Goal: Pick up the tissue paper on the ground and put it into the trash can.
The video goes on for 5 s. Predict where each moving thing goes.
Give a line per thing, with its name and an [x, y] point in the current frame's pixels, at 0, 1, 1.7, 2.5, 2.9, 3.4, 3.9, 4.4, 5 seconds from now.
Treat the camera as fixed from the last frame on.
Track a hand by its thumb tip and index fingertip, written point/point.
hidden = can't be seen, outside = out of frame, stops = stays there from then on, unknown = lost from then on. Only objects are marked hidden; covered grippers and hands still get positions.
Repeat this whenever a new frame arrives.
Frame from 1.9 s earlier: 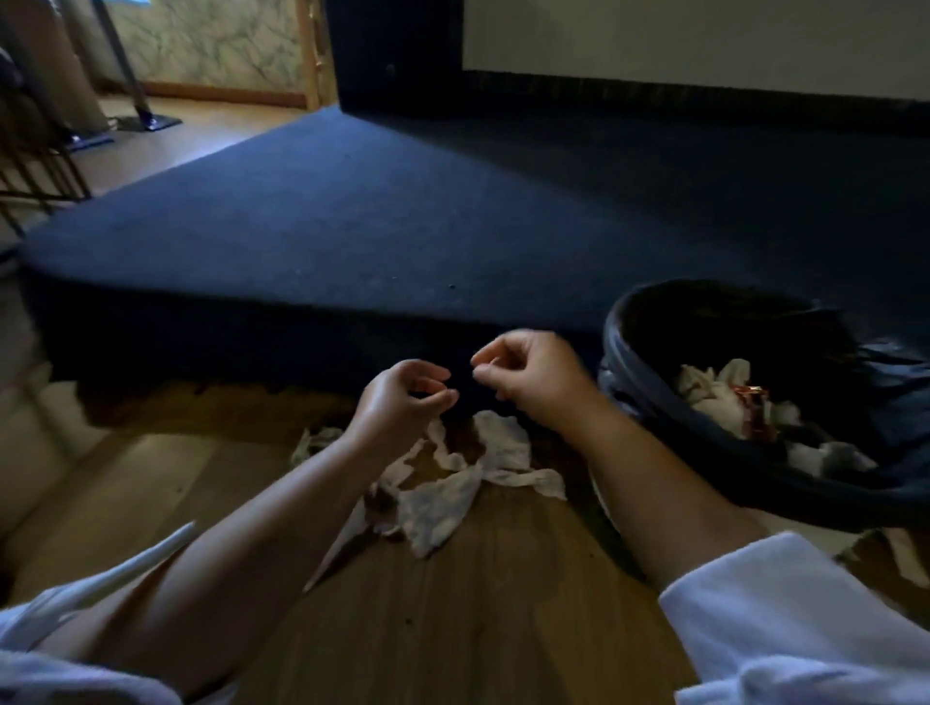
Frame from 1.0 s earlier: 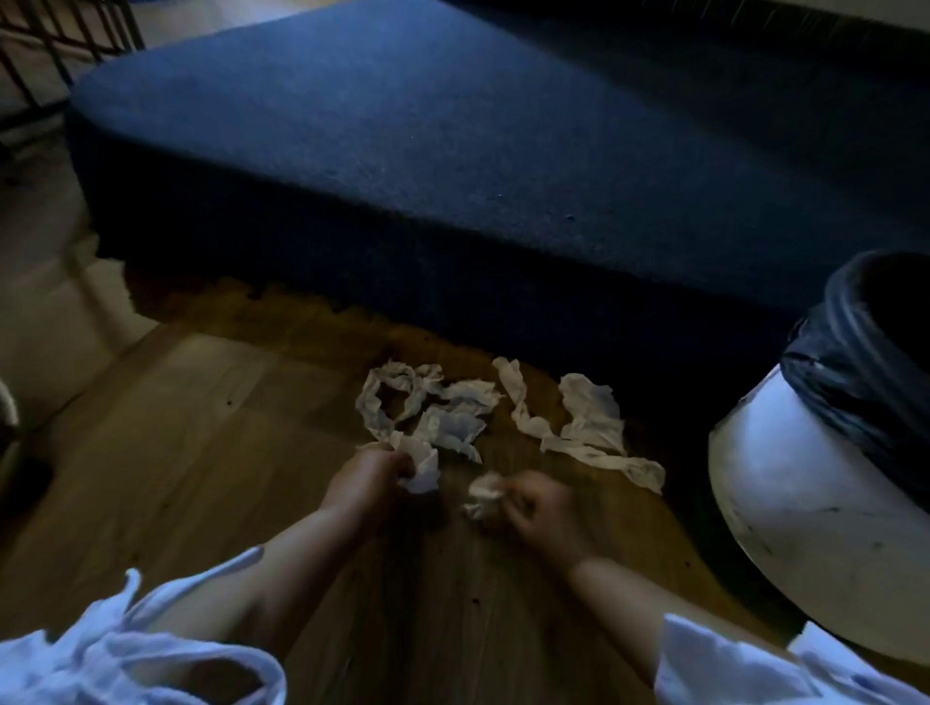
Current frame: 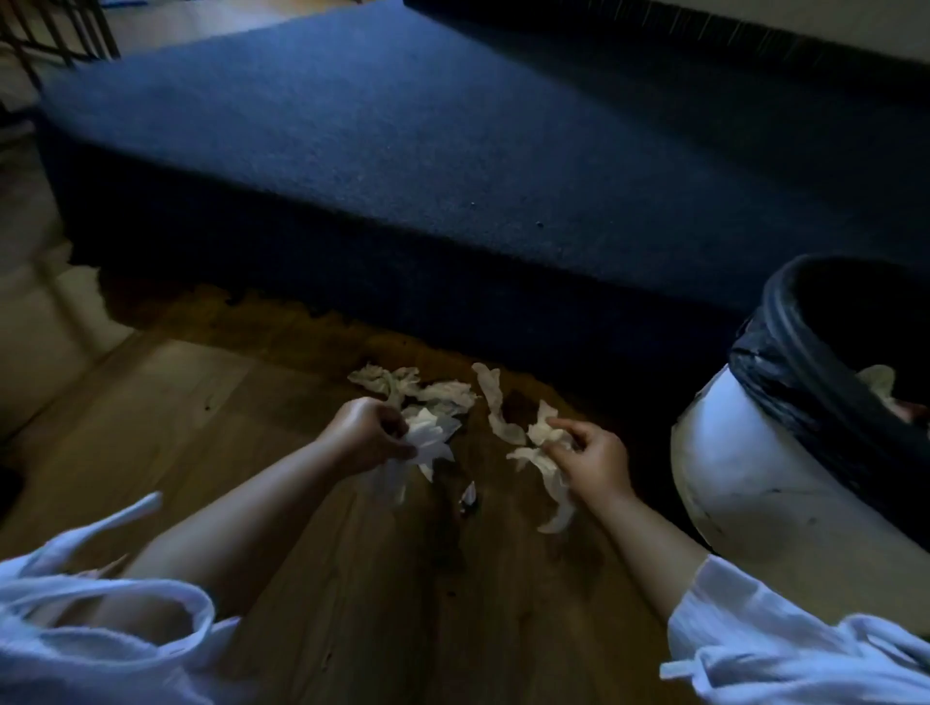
crumpled white tissue: [414, 448] outside hidden hidden hidden hidden hidden hidden hidden
bunch of white tissue strips: [548, 458] outside hidden hidden hidden hidden hidden hidden hidden
wad of torn white tissues: [418, 390] [418, 390] [418, 390] [418, 390] [387, 396] [369, 377] [359, 393] [400, 389] [406, 436]
left hand: [414, 446]/[410, 432] outside [664, 357]/[659, 341] [364, 466]/[328, 424] [360, 465]/[324, 422] stops
right hand: [547, 438]/[552, 413] outside [787, 304]/[776, 291] [422, 473]/[477, 389] [408, 424]/[413, 399] [386, 371]/[375, 355] [352, 414]/[360, 414] [405, 396]/[412, 378] [399, 435]/[409, 437]

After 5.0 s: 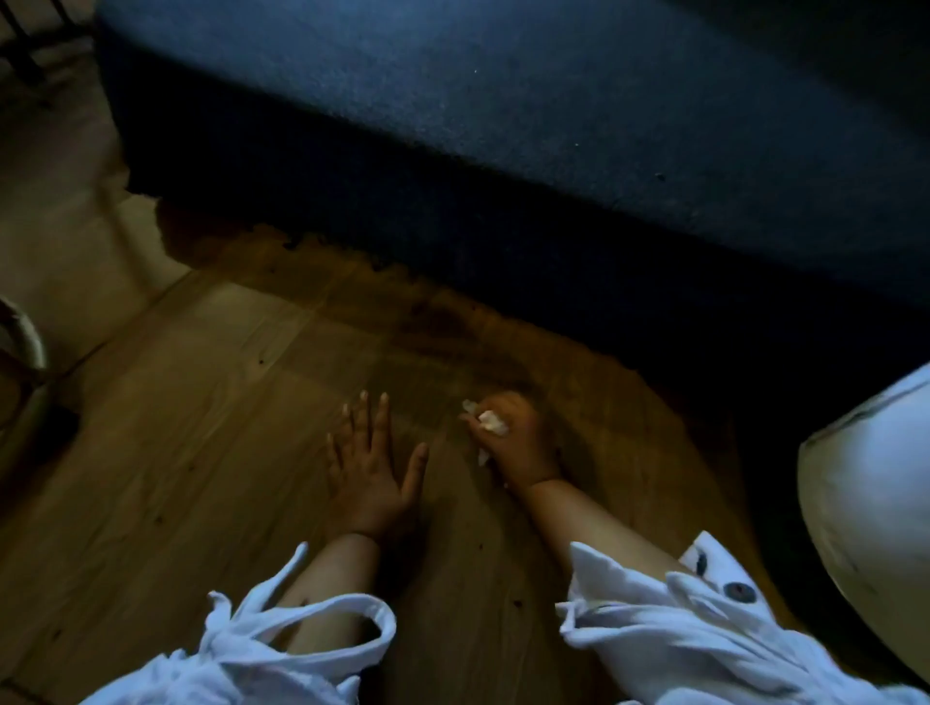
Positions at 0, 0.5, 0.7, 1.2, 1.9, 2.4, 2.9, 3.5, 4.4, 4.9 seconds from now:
wad of torn white tissues: [487, 424] outside outside outside hidden hidden hidden hidden hidden hidden
left hand: [423, 447]/[381, 391] [673, 390]/[639, 345] outside outside unknown
right hand: [466, 414]/[476, 416] [867, 352]/[853, 388] outside outside unknown

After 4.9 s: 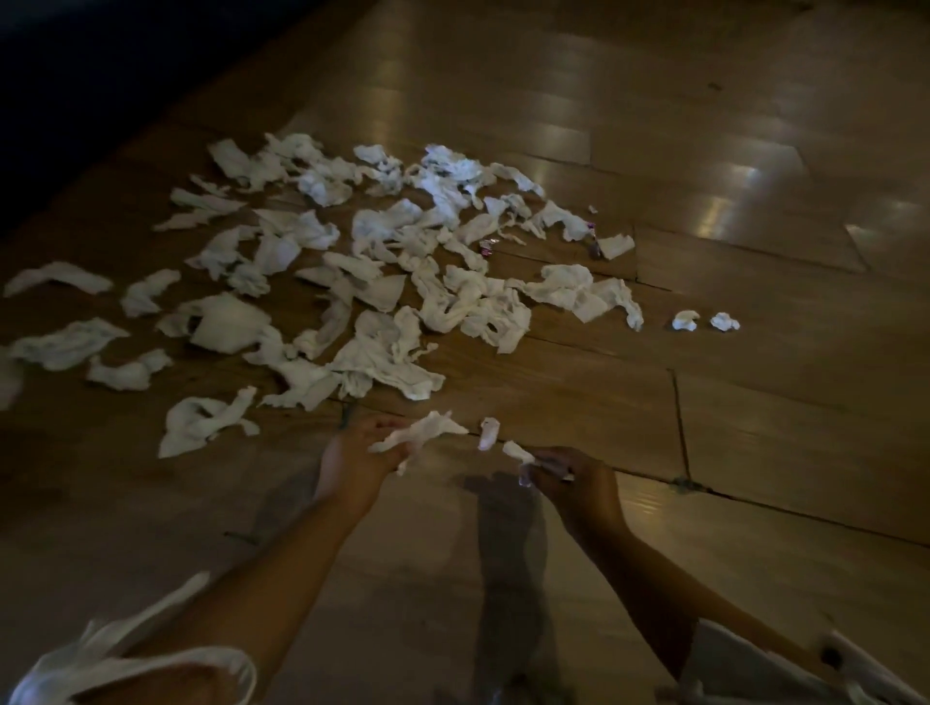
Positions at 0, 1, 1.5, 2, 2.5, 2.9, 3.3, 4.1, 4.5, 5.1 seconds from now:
small white tissue scraps: [523, 458] outside hidden hidden hidden hidden hidden hidden hidden hidden
twisted white tissue: [418, 433] outside hidden hidden hidden hidden hidden hidden hidden hidden
curled white tissue: [203, 420] [203, 420] [203, 420] [203, 420] [262, 401] [306, 372] [307, 362] [268, 379] [163, 368] outside
large bunch of white tissues: [381, 353] hidden hidden hidden [390, 357] [385, 373] [437, 339] [376, 390] [274, 360] outside
left hand: [415, 441]/[410, 424] outside outside outside [289, 384]/[247, 398] [339, 387]/[330, 355] [319, 370]/[316, 366] [273, 375]/[263, 371] [162, 357]/[155, 365] outside
right hand: [528, 472]/[522, 469] outside outside [42, 259]/[42, 257] [370, 359]/[385, 338] [383, 379]/[368, 334] [432, 319]/[419, 309] [343, 377]/[343, 361] [220, 325]/[226, 339] outside

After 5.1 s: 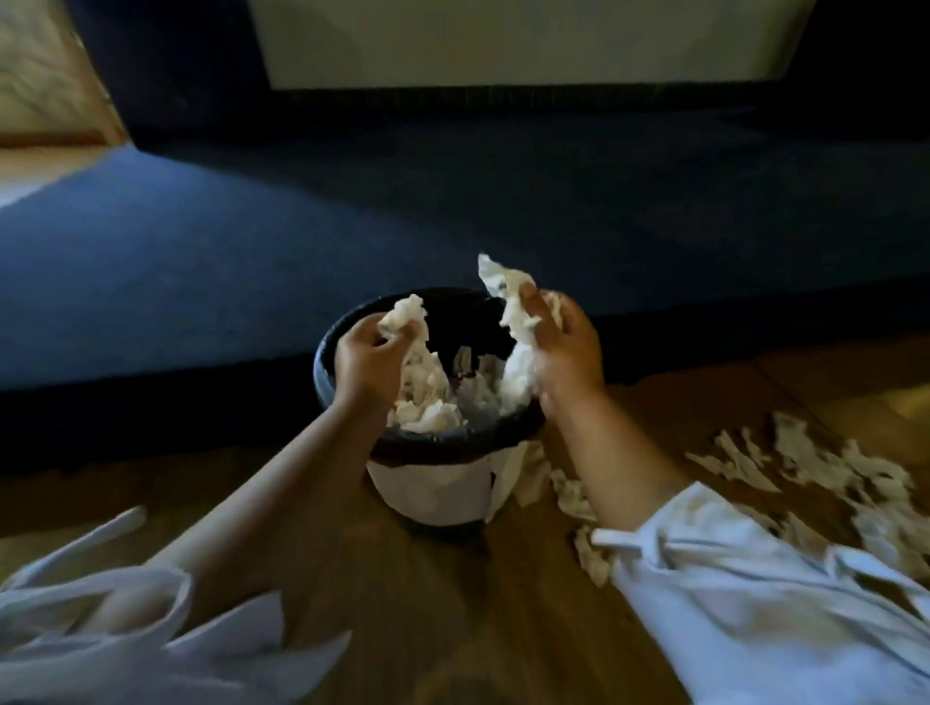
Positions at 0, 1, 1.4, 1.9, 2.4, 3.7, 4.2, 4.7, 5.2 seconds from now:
bunch of folded and torn tissues: [694, 605] [694, 605] [694, 605] [694, 605] [694, 605] [700, 622] [674, 593] [703, 625] [677, 491]
bunch of white tissue pieces: [859, 695] [859, 695] [859, 695] [859, 695] [859, 695] [819, 687] [729, 689] outside [713, 527]
left hand: [418, 320]/[413, 318] [637, 504]/[644, 494] [707, 656]/[696, 631] outside outside [716, 653]/[705, 595] [686, 612]/[664, 570] [722, 632]/[687, 587] [692, 510]/[671, 485]
right hand: [518, 287]/[515, 309] [679, 493]/[662, 486] outside outside outside outside [691, 700]/[705, 662] outside [747, 511]/[729, 510]

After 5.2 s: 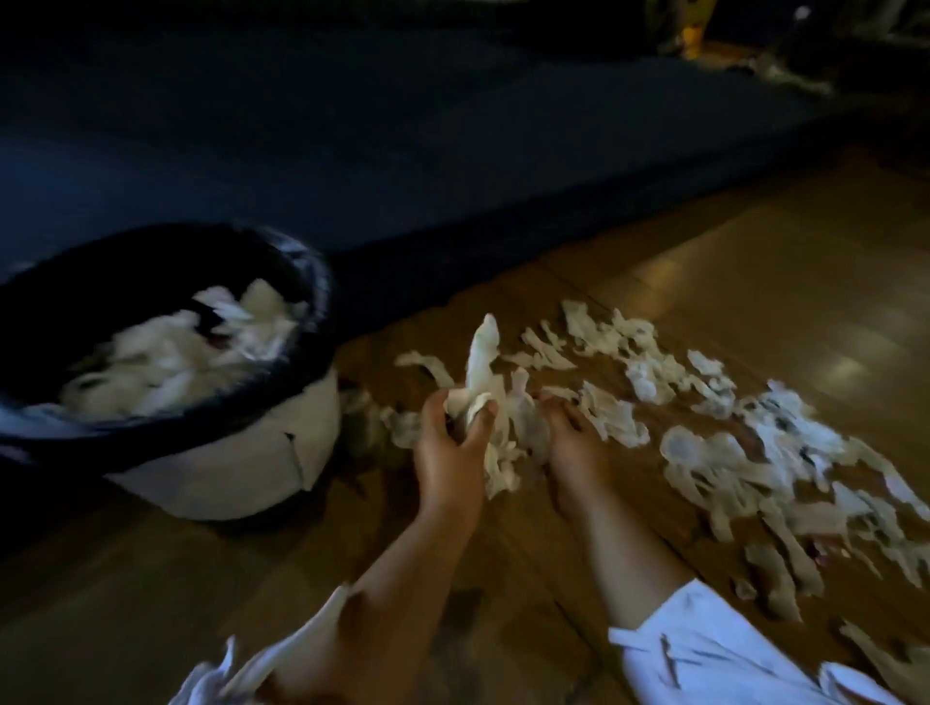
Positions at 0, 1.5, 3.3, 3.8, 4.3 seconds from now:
bunch of folded and torn tissues: [480, 390] [129, 316] hidden hidden hidden
bunch of white tissue pieces: [526, 414] [226, 320] hidden hidden hidden
wrinkled white tissue: [401, 426] [401, 426] [401, 426] [416, 385] [441, 317]
small twisted tissue: [482, 414] [482, 414] [482, 414] [473, 379] [462, 334]
left hand: [493, 404]/[473, 386] [155, 300]/[176, 317] unknown
right hand: [541, 389]/[528, 393] [224, 294]/[232, 297] unknown

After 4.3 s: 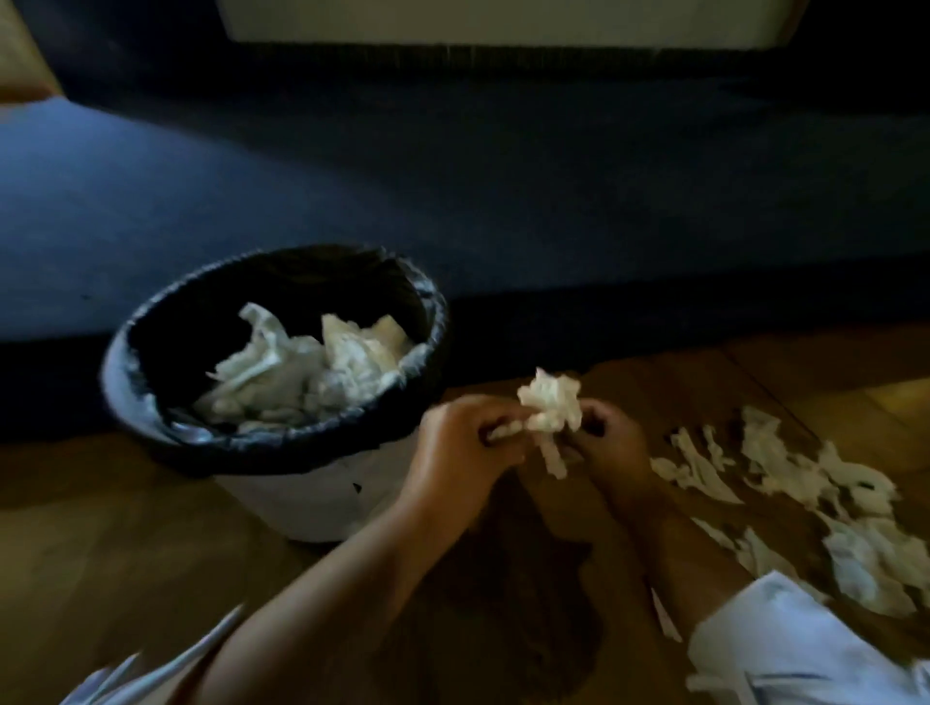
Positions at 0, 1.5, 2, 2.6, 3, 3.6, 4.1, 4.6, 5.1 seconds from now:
flat square tissue: hidden [486, 417] [387, 316] hidden hidden hidden hidden hidden hidden
curved white tissue strip: [545, 441] [545, 441] [545, 441] [545, 441] [545, 441] [575, 507] [279, 341] hidden hidden
ragged white tissue: [672, 548] [672, 548] [672, 548] [672, 548] [676, 545] [644, 546] [325, 272] [292, 338] hidden
left hand: [540, 441]/[548, 413] [337, 333]/[311, 327] [338, 329]/[309, 313] [570, 436]/[569, 404] unknown
right hand: [552, 426]/[551, 412] [464, 399]/[485, 423] [373, 312]/[370, 312] [630, 461]/[623, 455] [647, 577]/[632, 532] [652, 543]/[637, 522] [365, 278]/[365, 257] [329, 338]/[356, 342] [724, 637]/[706, 611]

